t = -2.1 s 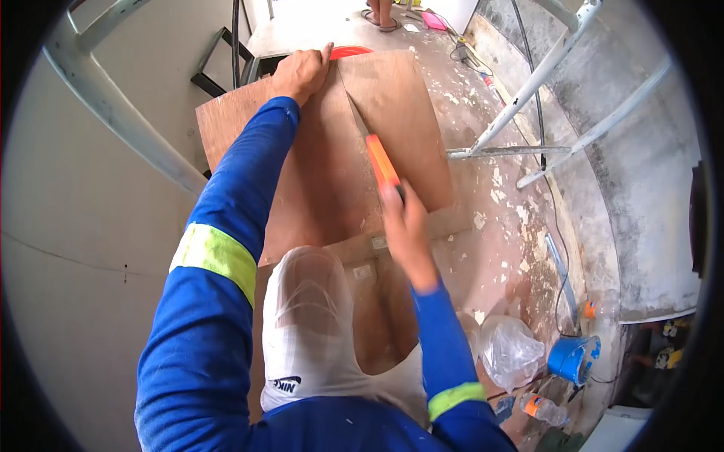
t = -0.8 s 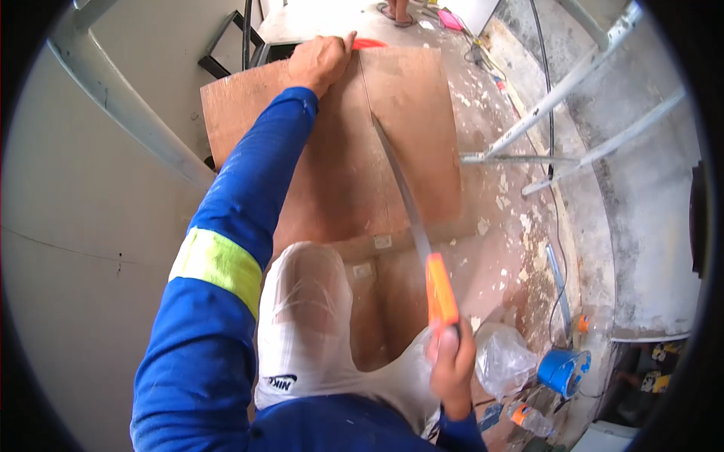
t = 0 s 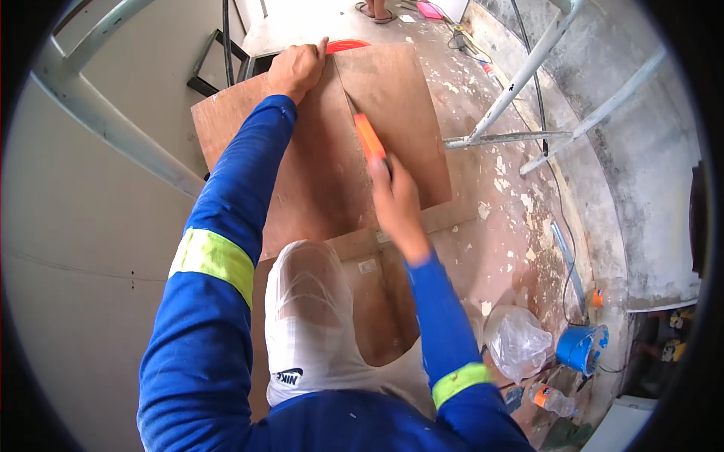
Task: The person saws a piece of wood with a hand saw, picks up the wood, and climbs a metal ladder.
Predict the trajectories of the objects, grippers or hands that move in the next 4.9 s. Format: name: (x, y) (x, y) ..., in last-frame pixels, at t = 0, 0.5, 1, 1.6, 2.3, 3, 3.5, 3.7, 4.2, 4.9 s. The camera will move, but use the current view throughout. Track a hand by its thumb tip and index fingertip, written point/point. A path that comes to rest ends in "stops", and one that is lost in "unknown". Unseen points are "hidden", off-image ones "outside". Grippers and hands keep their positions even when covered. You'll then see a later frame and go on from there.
plywood board: (328, 145) (328, 142) (325, 145) (340, 215) (328, 299) (312, 263) (303, 225) (303, 222) (300, 220) (313, 214)
hand saw with orange handle: (364, 129) (366, 129) (364, 129) (372, 239) (349, 312) (339, 268) (332, 235) (334, 233) (331, 240) (334, 244)
left hand: (327, 40)/(311, 59) (327, 38)/(310, 57) (329, 36)/(309, 57) (376, 167)/(336, 162) (349, 283)/(314, 280) (335, 222)/(309, 221) (306, 207)/(296, 185) (298, 204)/(290, 184) (295, 201)/(284, 178) (300, 208)/(280, 194)
right hand: (375, 159)/(376, 170) (377, 159)/(376, 164) (374, 152)/(375, 165) (367, 288)/(372, 286) (349, 361)/(352, 351) (335, 306)/(338, 303) (331, 265)/(335, 264) (334, 260)/(342, 256) (330, 265)/(338, 260) (338, 270)/(344, 265)

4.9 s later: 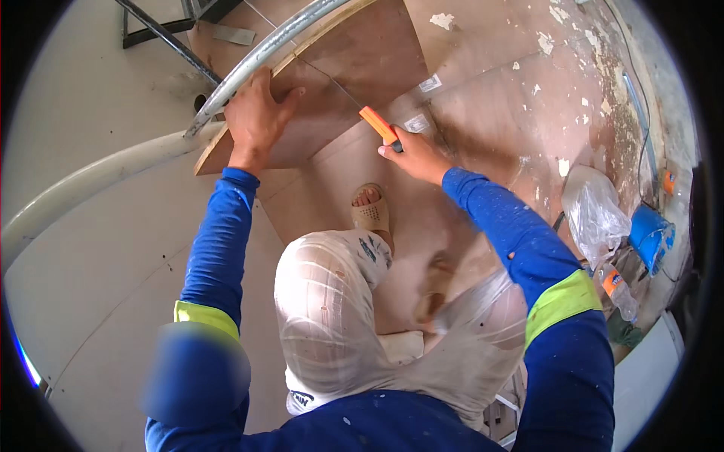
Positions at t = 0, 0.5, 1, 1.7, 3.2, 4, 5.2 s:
plywood board: (322, 90) (322, 99) (309, 104) (317, 104) (329, 121) (343, 120) (339, 114)
hand saw with orange handle: (368, 114) (369, 112) (367, 99) (394, 155) (392, 176) (384, 137) (383, 142)
left hand: (302, 89)/(269, 84) (301, 85)/(266, 73) (294, 80)/(261, 63) (308, 81)/(280, 61) (345, 73)/(313, 67) (362, 68)/(326, 64) (351, 66)/(316, 67)
right hand: (381, 146)/(389, 136) (376, 136)/(384, 125) (374, 124)/(380, 115) (410, 191)/(413, 193) (407, 228)/(416, 231) (389, 170)/(397, 174) (395, 188)/(401, 190)

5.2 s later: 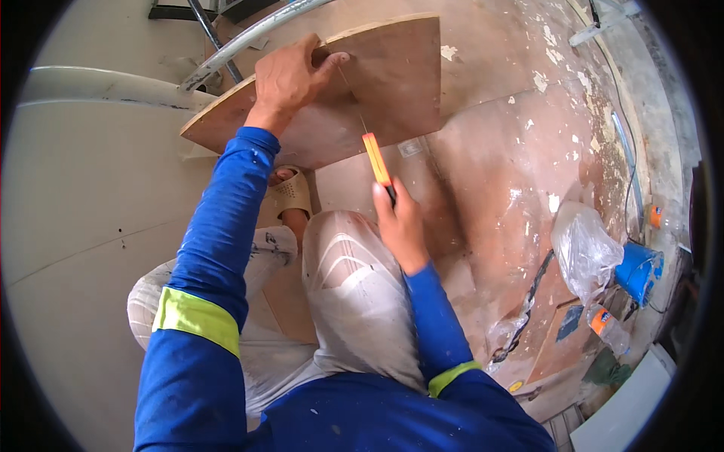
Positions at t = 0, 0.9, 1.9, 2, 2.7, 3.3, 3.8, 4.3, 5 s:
plywood board: (328, 104) (337, 102) (334, 96) (338, 96) (342, 98) (335, 100) (332, 98) (336, 97) (345, 95)
hand saw with orange handle: (370, 141) (369, 136) (387, 223) (397, 240) (364, 126) (392, 205) (388, 201) (387, 208) (373, 147)
right hand: (379, 190)/(384, 196) (373, 184)/(379, 189) (392, 255)/(394, 242) (403, 279)/(404, 264) (364, 171)/(367, 171) (405, 267)/(410, 262) (402, 257)/(405, 252) (400, 259)/(402, 253) (379, 201)/(383, 200)

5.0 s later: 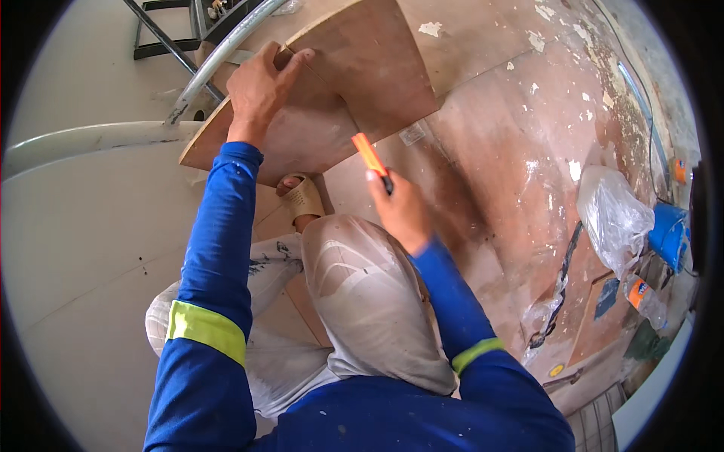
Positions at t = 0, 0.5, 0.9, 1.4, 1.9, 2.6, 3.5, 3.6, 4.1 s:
hand saw with orange handle: (362, 142) (364, 140) (383, 183) (366, 152) (366, 134) (385, 199) (367, 147) (389, 205) (396, 215)
right hand: (376, 196)/(383, 194) (370, 190)/(379, 192) (398, 230)/(402, 231) (386, 207)/(392, 206) (377, 181)/(383, 188) (405, 246)/(406, 236) (377, 189)/(384, 191) (410, 255)/(413, 244) (417, 267)/(420, 255)

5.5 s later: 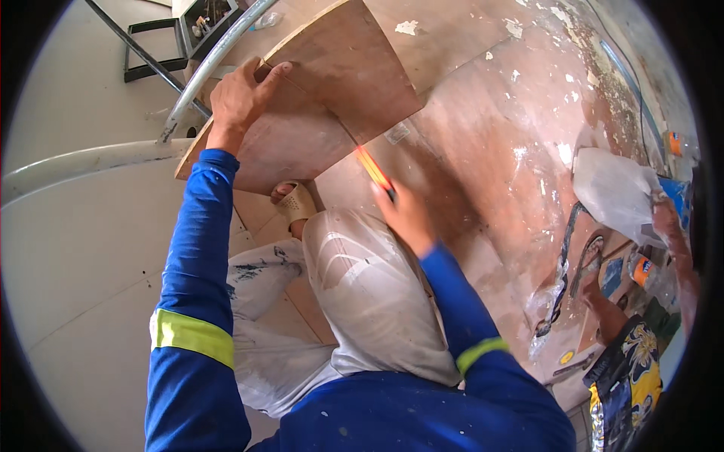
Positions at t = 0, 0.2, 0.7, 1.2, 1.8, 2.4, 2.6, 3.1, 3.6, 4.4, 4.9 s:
plywood board: (303, 104) (298, 101) (297, 101) (297, 103) (293, 104) (312, 100) (305, 106) (306, 103) (306, 99) (280, 111) (284, 109)
hand saw with orange handle: (363, 155) (411, 226) (412, 233) (409, 225) (379, 183) (404, 181) (394, 199) (417, 219) (352, 128) (394, 203) (400, 207)
left hand: (285, 66)/(255, 74) (283, 63)/(254, 74) (281, 63)/(252, 75) (281, 64)/(252, 76) (286, 63)/(255, 76) (293, 60)/(264, 71) (278, 64)/(250, 76) (282, 61)/(254, 71) (297, 58)/(269, 68) (288, 67)/(262, 82) (289, 64)/(262, 79)
right hand: (379, 196)/(384, 198) (433, 278)/(432, 269) (431, 282)/(432, 272) (428, 273)/(428, 264) (401, 220)/(405, 219) (416, 207)/(423, 217) (416, 247)/(420, 241) (442, 269)/(451, 269) (363, 155)/(372, 162) (414, 245)/(421, 248) (414, 246)/(422, 250)

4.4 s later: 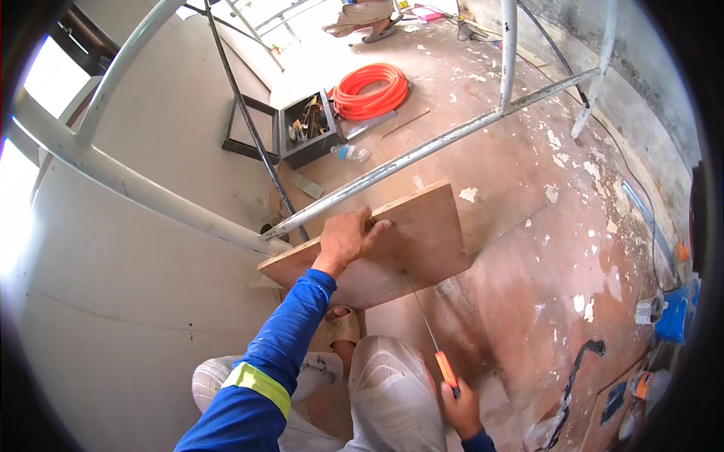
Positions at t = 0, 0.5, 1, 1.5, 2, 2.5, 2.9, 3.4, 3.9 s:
plywood board: (373, 254) (376, 253) (375, 257) (388, 251) (391, 251) (390, 253) (400, 254) stops
hand saw with orange handle: (436, 345) (439, 349) (439, 357) (434, 348) (430, 345) (426, 334) (422, 296) (420, 291) (422, 300)
right hand: (443, 378)/(447, 382) (443, 379)/(448, 384) (440, 383)/(445, 385) (437, 377)/(440, 373) (438, 378)/(440, 374) (433, 365)/(437, 359) (421, 321)/(427, 323) (422, 313)/(427, 319) (424, 322)/(426, 322)

